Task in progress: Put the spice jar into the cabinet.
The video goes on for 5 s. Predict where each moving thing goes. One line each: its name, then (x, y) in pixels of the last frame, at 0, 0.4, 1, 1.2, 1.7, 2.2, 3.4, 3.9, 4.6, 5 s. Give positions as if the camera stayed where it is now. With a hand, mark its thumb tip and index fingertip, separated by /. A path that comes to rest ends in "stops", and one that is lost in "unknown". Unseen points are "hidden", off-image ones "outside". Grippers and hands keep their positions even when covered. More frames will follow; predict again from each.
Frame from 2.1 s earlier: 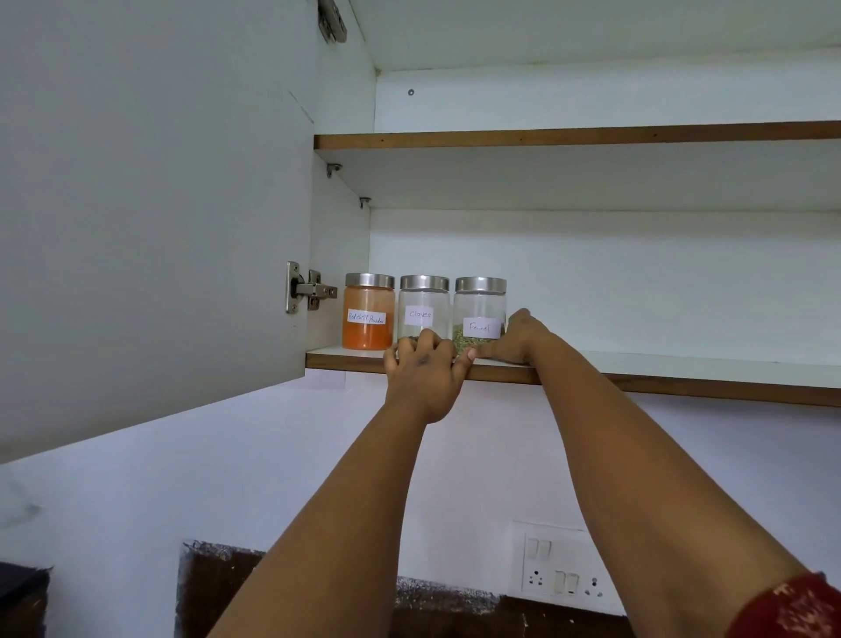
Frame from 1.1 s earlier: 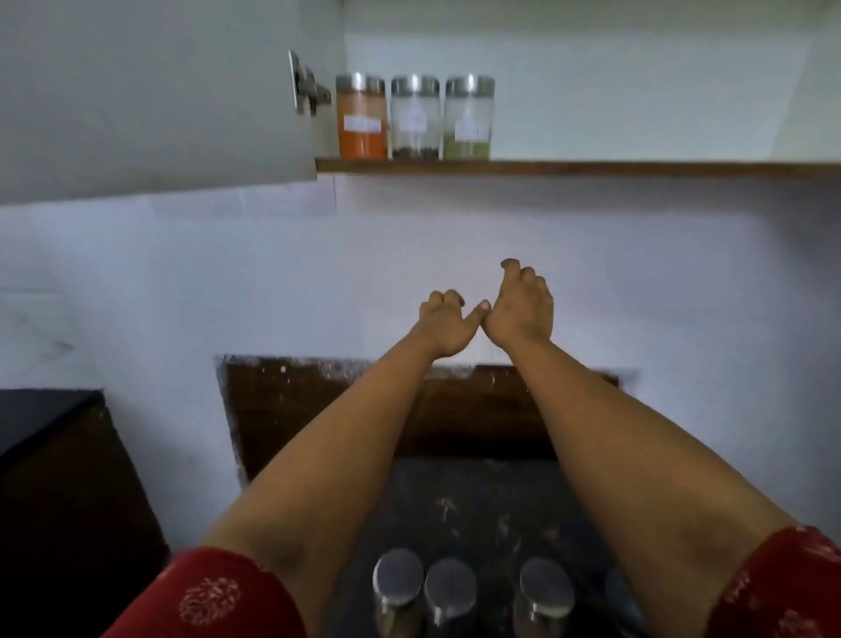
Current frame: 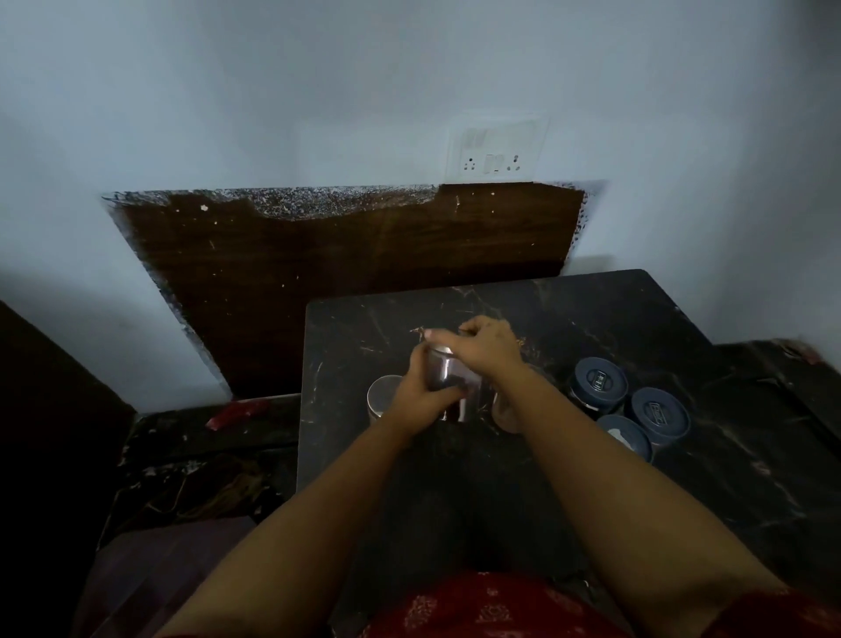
steel-lidded glass jar of black pepper: (449, 381) (465, 335) (475, 336) (469, 325) (473, 311) (522, 197) outside outside outside outside
left hand: (469, 392)/(445, 346) (458, 314)/(440, 327) (461, 303)/(463, 311) (466, 293)/(456, 304) (442, 286)/(444, 287) (490, 181)/(474, 187) outside stops
right hand: (432, 330)/(457, 335) (480, 299)/(443, 324) (471, 299)/(451, 311) (491, 284)/(450, 299) (461, 331)/(455, 298) (499, 242)/(517, 193) outside outside outside outside

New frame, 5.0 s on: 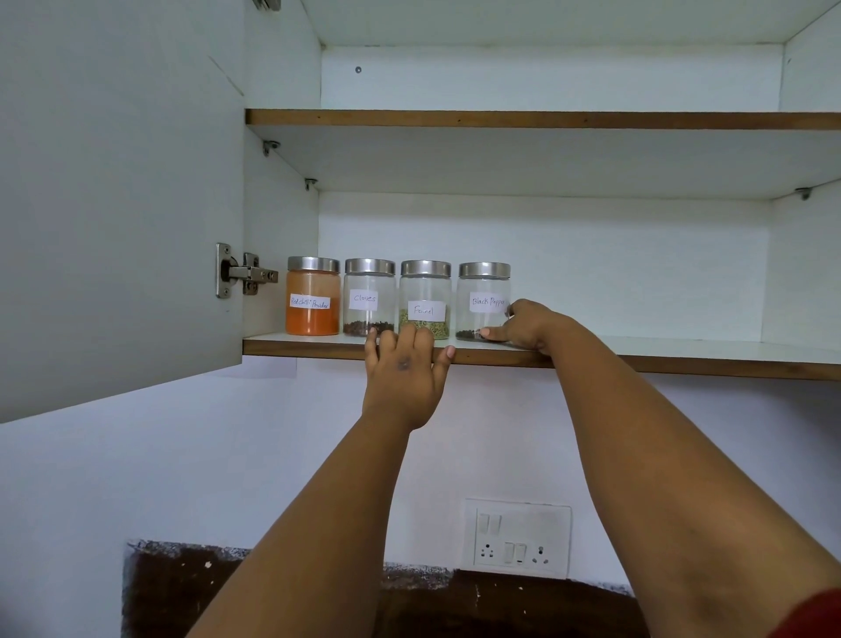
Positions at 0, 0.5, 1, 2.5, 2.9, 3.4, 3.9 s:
left hand: (444, 346)/(425, 350) (447, 345)/(426, 349) (445, 347)/(425, 336) outside outside outside outside
right hand: (477, 331)/(504, 315) (475, 337)/(513, 314) (497, 326)/(523, 334) outside outside outside outside

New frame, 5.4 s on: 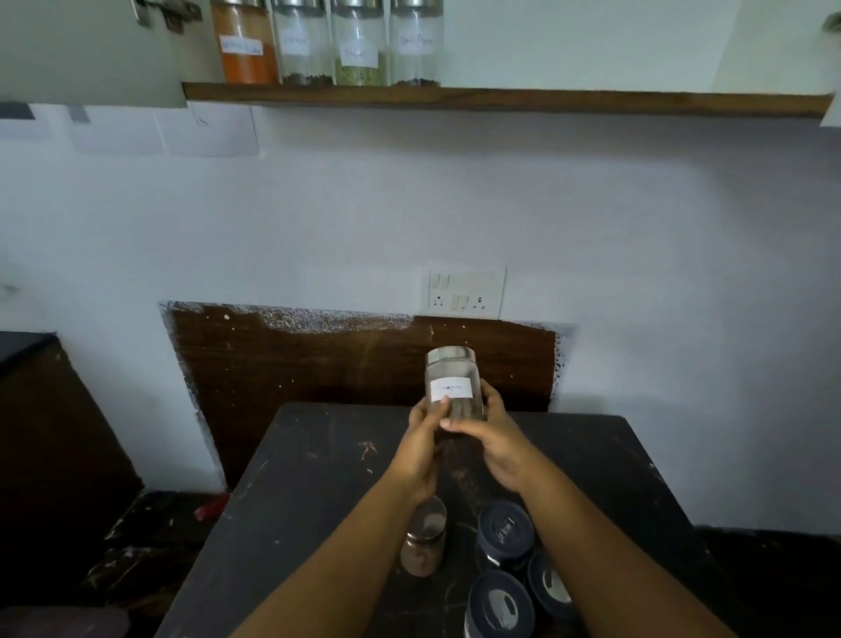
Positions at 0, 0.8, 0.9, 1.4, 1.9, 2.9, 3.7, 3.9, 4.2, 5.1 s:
steel-lidded glass jar of cinnamon: (453, 391) (472, 5) (478, 14) (477, 44) (477, 46) stops
steel-lidded glass jar of cinnamon: (423, 537) (423, 537) (423, 537) (423, 537) (423, 537) (423, 537) (423, 537) (423, 537) (422, 525) (405, 495)
left hand: (450, 400)/(447, 398) (451, 54)/(435, 11) (429, 68)/(411, 59) (415, 84)/(397, 94) (415, 84)/(397, 92) (411, 137)/(389, 76) (421, 466)/(391, 428) (411, 514)/(382, 472) (411, 545)/(393, 505) (363, 483)/(388, 508)
right hand: (439, 427)/(470, 380) (445, 61)/outside (452, 65)/(489, 11) (456, 82)/(483, 74) (456, 81)/(490, 66) (480, 119)/(514, 93) (531, 394)/(525, 397) (496, 467)/(494, 467) (418, 538)/(441, 487) (400, 439)/(414, 474)

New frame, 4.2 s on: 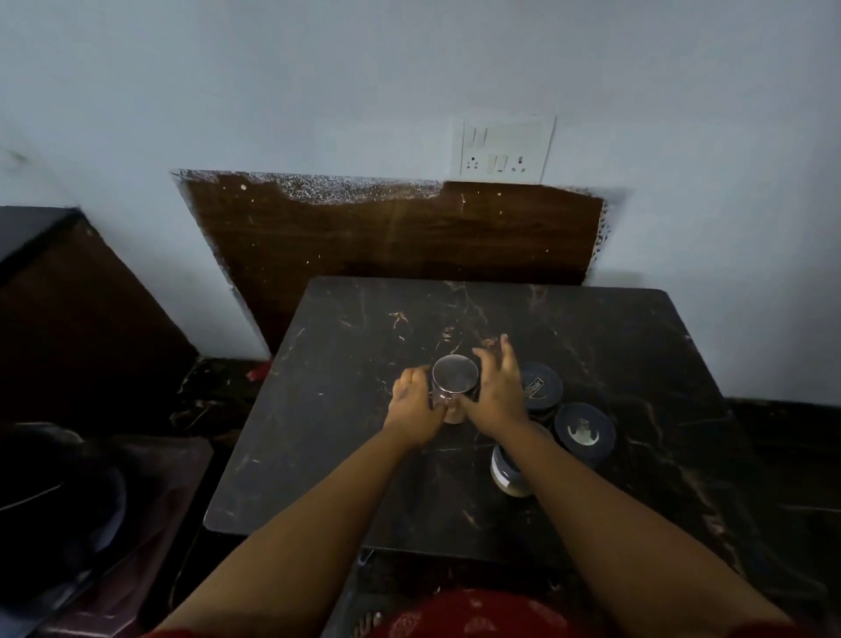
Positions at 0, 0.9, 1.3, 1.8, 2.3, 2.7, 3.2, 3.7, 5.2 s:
steel-lidded glass jar of cinnamon: (455, 387) (416, 356) (416, 361) (419, 350) (424, 324) (477, 256) outside outside outside
left hand: (446, 400)/(428, 366) (400, 345)/(424, 369) (401, 328)/(435, 366) (416, 329)/(443, 353) (405, 287)/(441, 320) (457, 254)/(468, 255) outside outside outside
right hand: (453, 395)/(476, 352) (436, 304)/(449, 340) (443, 314)/(435, 339) (466, 329)/(434, 335) (397, 353)/(437, 327) (444, 280)/(520, 258) outside outside outside

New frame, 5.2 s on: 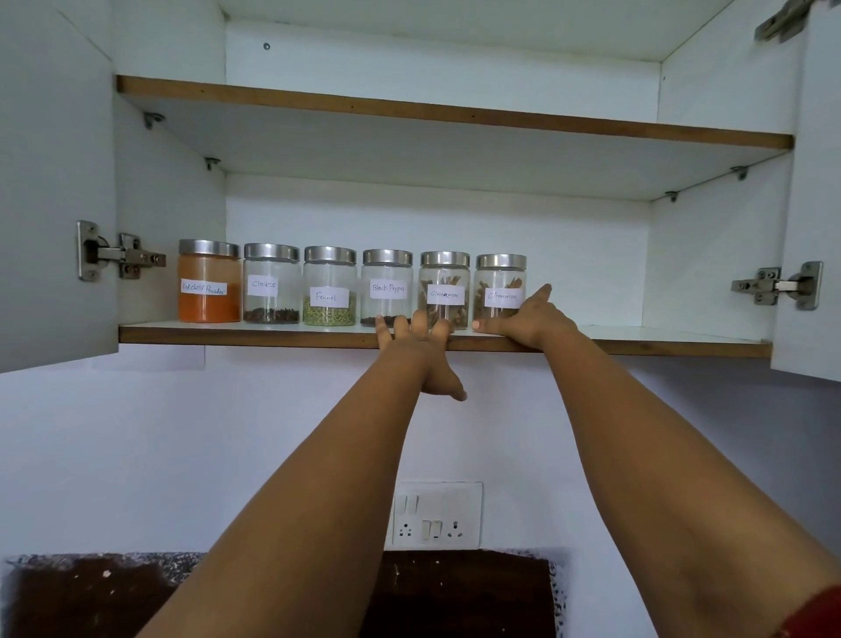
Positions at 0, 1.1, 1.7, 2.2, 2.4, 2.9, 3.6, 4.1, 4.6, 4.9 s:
gray-lidded jar of garam masala: outside outside outside outside outside outside (621, 278) (558, 296) stops
left hand: (466, 393)/(446, 324) outside outside outside outside outside (532, 315)/(532, 301) (513, 328)/(486, 325) stops
right hand: (473, 321)/(547, 285) outside outside outside outside outside (594, 312)/(644, 273) (541, 326)/(579, 297) (541, 328)/(584, 293) (556, 319)/(608, 277)

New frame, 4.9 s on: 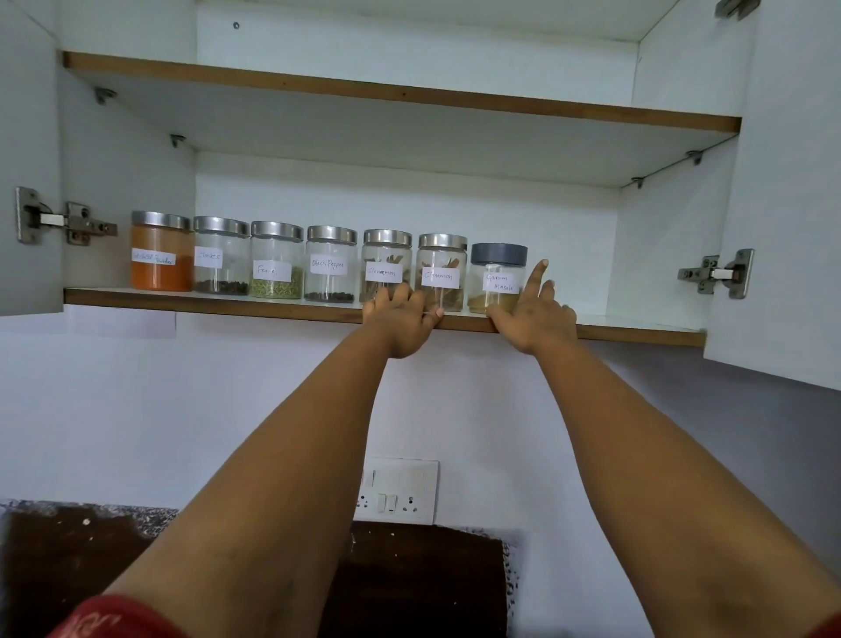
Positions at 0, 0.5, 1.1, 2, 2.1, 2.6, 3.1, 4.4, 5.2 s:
gray-lidded jar of coriander powder: hidden hidden outside outside outside outside outside (557, 282) (560, 283)
left hand: (437, 307)/(419, 306) (467, 394)/(438, 338) outside outside outside outside outside (485, 321)/(461, 314) (460, 363)/(464, 302)
right hand: (485, 299)/(543, 260) (501, 419)/(522, 394) outside outside outside outside outside (531, 311)/(586, 293) (529, 342)/(582, 310)

